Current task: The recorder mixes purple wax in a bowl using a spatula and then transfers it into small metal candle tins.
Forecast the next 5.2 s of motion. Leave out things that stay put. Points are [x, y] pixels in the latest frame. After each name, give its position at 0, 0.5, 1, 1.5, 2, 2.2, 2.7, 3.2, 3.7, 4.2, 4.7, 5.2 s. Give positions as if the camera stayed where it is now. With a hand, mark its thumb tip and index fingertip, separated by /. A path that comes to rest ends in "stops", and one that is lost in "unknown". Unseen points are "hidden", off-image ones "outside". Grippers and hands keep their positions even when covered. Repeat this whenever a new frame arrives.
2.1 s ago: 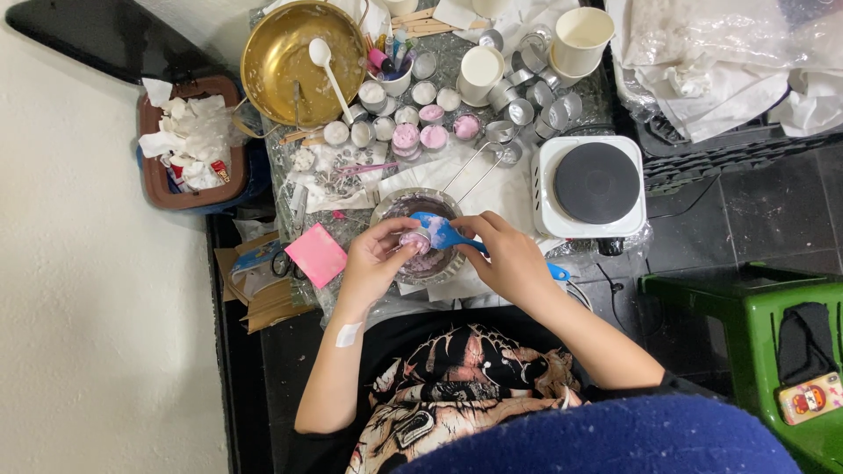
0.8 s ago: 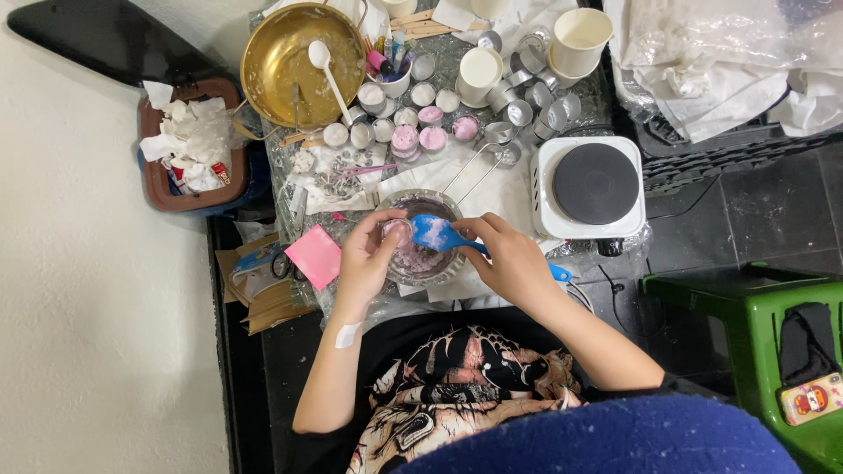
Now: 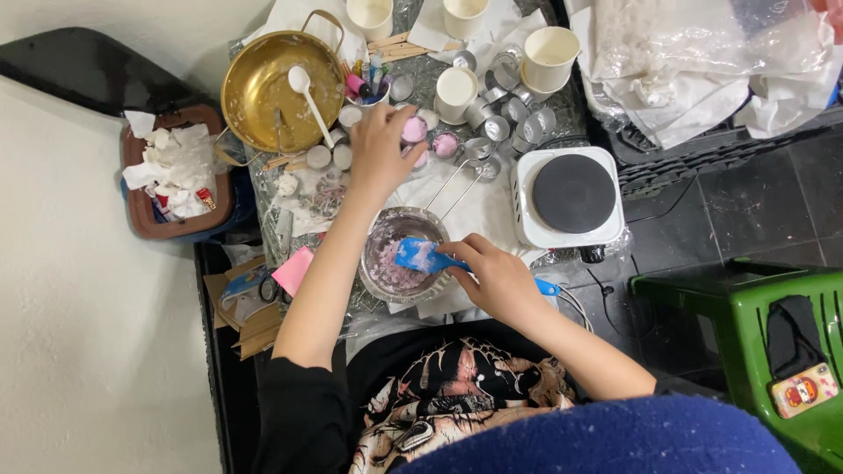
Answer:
blue silicone spatula: [469, 267] [472, 263] [465, 265] [465, 258] [462, 259] [463, 259] [462, 260] [463, 254] [478, 250] [477, 254] [517, 253] [483, 269]
steel melting bowl with wire handle: [404, 254] [404, 254] [404, 254] [404, 254] [404, 254] [404, 254] [404, 254] [404, 254] [404, 254] [400, 253] [368, 238] [380, 216]
small metal candle tin: [414, 130] [434, 137] stops
left hand: [425, 149]/[412, 111] [442, 160]/[437, 135] [416, 267]/[412, 242] [399, 274]/[396, 267] [414, 264]/[417, 242] [414, 263]/[417, 245] [409, 263]/[412, 245] [407, 263]/[402, 257] [384, 267]/[387, 257] [378, 258]/[365, 230] [340, 246]/[326, 222] [343, 230]/[332, 211]
right hand: [451, 272]/[441, 251] [453, 267]/[444, 243] [443, 269]/[434, 242] [445, 261]/[437, 235] [445, 261]/[439, 233] [445, 261]/[438, 233] [442, 263]/[437, 237] [446, 256]/[441, 229] [456, 251]/[453, 234] [459, 258]/[455, 236] [504, 252]/[507, 225] [467, 270]/[475, 253]

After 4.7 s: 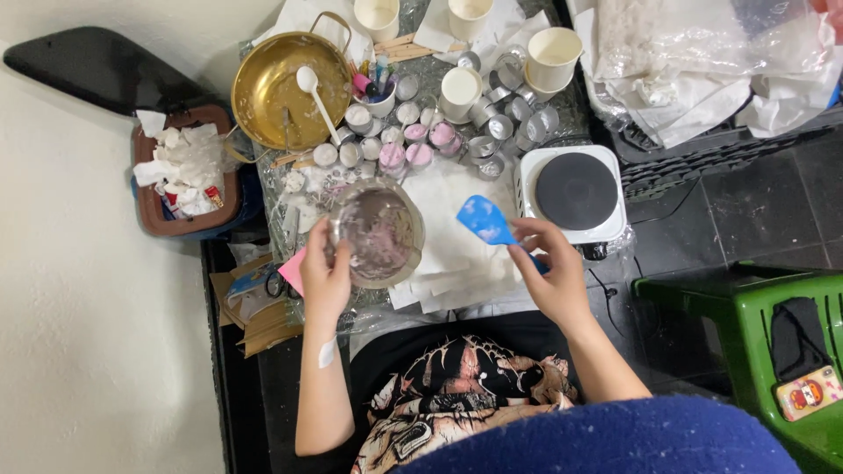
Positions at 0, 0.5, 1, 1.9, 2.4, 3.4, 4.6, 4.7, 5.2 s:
blue silicone spatula: [523, 250] [489, 268] [510, 267] [485, 262] [415, 252] [346, 248] [348, 237] stops
steel melting bowl with wire handle: [375, 234] [388, 212] [409, 219] [436, 238] [436, 238] [436, 238] [436, 238] [436, 238] [441, 233]
small metal candle tin: [489, 167] [489, 167] [489, 167] [489, 167] [489, 167] [489, 167] [362, 269] [360, 263] [382, 243]
white plastic spoon: [321, 107] [321, 107] [321, 107] [321, 107] [321, 107] [321, 107] [331, 116] [350, 111] [510, 220]
left hand: [347, 241]/[334, 218] [351, 226]/[341, 207] [375, 228]/[363, 209] [407, 256]/[386, 239] [429, 295]/[416, 281] [361, 274]/[342, 264] [391, 272]/[365, 247] [387, 262]/[371, 242] [410, 235]/[395, 229]
right hand: [510, 250]/[513, 222] [473, 268]/[480, 251] [493, 263]/[506, 252] [479, 265]/[479, 247] [417, 258]/[424, 247] [474, 196]/[476, 195] [334, 138]/[328, 129] [344, 121]/[345, 113] [540, 222]/[531, 221]

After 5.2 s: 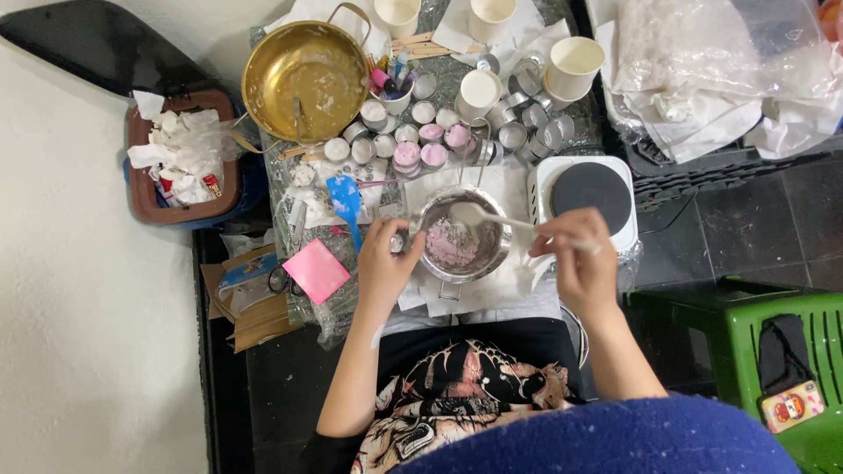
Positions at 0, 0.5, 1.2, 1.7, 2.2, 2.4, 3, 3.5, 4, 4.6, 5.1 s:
steel melting bowl with wire handle: [460, 236] [474, 249] [479, 247] [477, 244] [476, 242] [477, 244] [462, 239] [447, 234] stops
small metal candle tin: [398, 242] [412, 248] [418, 251] [420, 252] [422, 252] [420, 252] [405, 258] [394, 248] [443, 245] [443, 241] [425, 237]
white plastic spoon: [524, 226] [516, 253] [529, 256] [528, 275] [525, 276] [516, 272] [503, 264] [526, 240] [522, 234] [520, 228] [537, 225]
left hand: [422, 235]/[407, 228] [430, 242]/[415, 234] [437, 245]/[424, 237] [438, 244]/[427, 237] [439, 243]/[429, 238] [439, 243]/[427, 237] [421, 249]/[409, 244] [409, 254]/[385, 225] [451, 261]/[439, 215] [457, 258]/[444, 218] [441, 251]/[428, 219]
right hand: [557, 230]/[548, 228] [528, 272]/[517, 267] [539, 273]/[529, 267] [544, 282]/[536, 287] [554, 282]/[540, 290] [551, 275]/[537, 283] [540, 265]/[523, 274] [574, 236]/[554, 246] [550, 218]/[532, 225] [532, 210]/[517, 212] [558, 219]/[543, 215]

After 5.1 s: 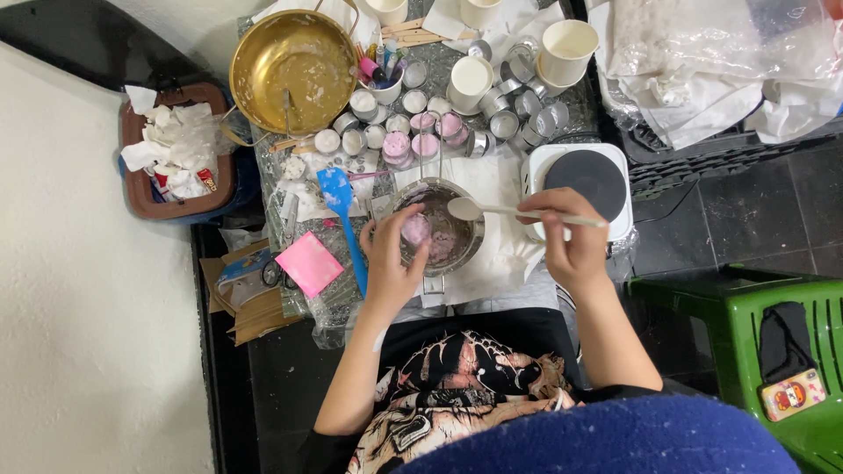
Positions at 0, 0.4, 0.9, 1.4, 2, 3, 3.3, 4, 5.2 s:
small metal candle tin: [415, 229] [403, 228] [378, 219] [385, 234] [395, 242] [393, 244] [374, 238] [428, 226] [409, 228]
white plastic spoon: [526, 213] [490, 223] [487, 220] [487, 235] [508, 245] [484, 263] [499, 240] [501, 250] [488, 236]
left hand: [431, 243]/[417, 211] [421, 240]/[402, 210] [400, 217]/[382, 201] [401, 229]/[387, 215] [410, 235]/[398, 223] [407, 234]/[393, 225] [395, 233]/[372, 220] [446, 236]/[408, 195] [422, 240]/[406, 205]
right hand: [547, 207]/[532, 203] [501, 230]/[489, 223] [495, 234]/[482, 227] [499, 253]/[481, 249] [523, 256]/[509, 257] [516, 267]/[496, 276] [537, 239]/[517, 248] [535, 272]/[515, 267] [509, 260]/[556, 246]

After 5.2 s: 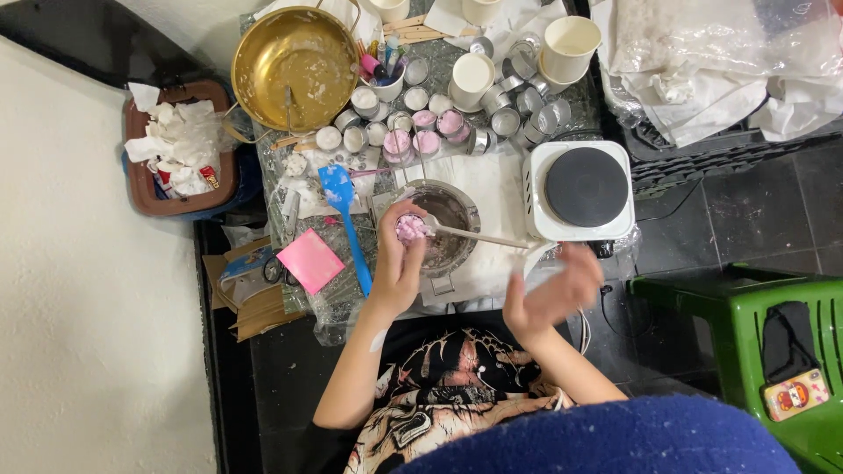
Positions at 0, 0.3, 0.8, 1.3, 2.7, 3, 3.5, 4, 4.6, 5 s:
small metal candle tin: [411, 228] [416, 240] [423, 239] [431, 235] [443, 237] [442, 237] [441, 238] [439, 241] [414, 220] [420, 227]
left hand: [424, 240]/[408, 204] [420, 247]/[410, 208] [420, 240]/[410, 195] [425, 229]/[418, 213] [449, 256]/[433, 219] [444, 255]/[433, 217] [439, 255]/[434, 220] [433, 258]/[433, 219] [417, 235]/[402, 202] [425, 247]/[407, 212]
right hand: [512, 261]/[559, 248] [445, 255]/[447, 231] [440, 233]/[437, 221] [438, 226]/[440, 216] [444, 230]/[450, 223] [443, 237]/[443, 219] [432, 241]/[442, 220] [436, 248]/[439, 211] [449, 240]/[454, 226] [480, 230]/[466, 215]

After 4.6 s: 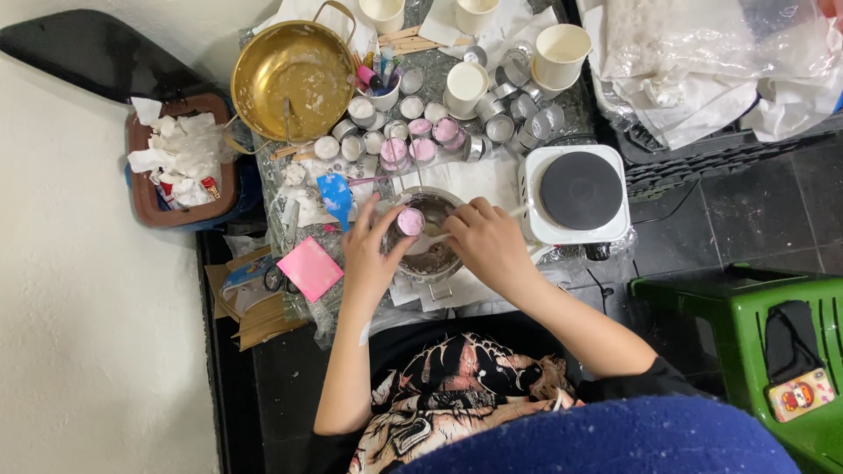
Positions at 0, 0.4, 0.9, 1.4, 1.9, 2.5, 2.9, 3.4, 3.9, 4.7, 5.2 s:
steel melting bowl with wire handle: [429, 233] [436, 240] [447, 247] [452, 244] [454, 241] [449, 242] [430, 235] stops
small metal candle tin: [411, 222] [417, 230] [430, 239] [444, 232] [452, 224] [429, 227] [395, 232] [434, 232] [436, 229] [424, 233] [425, 232]
white plastic spoon: [472, 228] [481, 227] [510, 236] [509, 252] [501, 269] [489, 263] [505, 247] [507, 233] [502, 236] [488, 222] [488, 222]
left hand: [415, 238]/[399, 205] [422, 249]/[404, 215] [440, 257]/[423, 219] [453, 253]/[435, 217] [462, 244]/[440, 210] [437, 244]/[415, 210] [403, 248]/[390, 221] [444, 250]/[421, 220] [444, 247]/[426, 216] [433, 251]/[415, 217] [429, 251]/[417, 217]
right hand: [446, 242]/[451, 228] [477, 231]/[463, 216] [500, 242]/[481, 231] [505, 258]/[489, 240] [497, 273]/[477, 262] [465, 261]/[456, 251] [487, 246]/[480, 240] [495, 234]/[486, 225] [490, 236]/[479, 224] [440, 251]/[433, 202] [435, 249]/[431, 213]

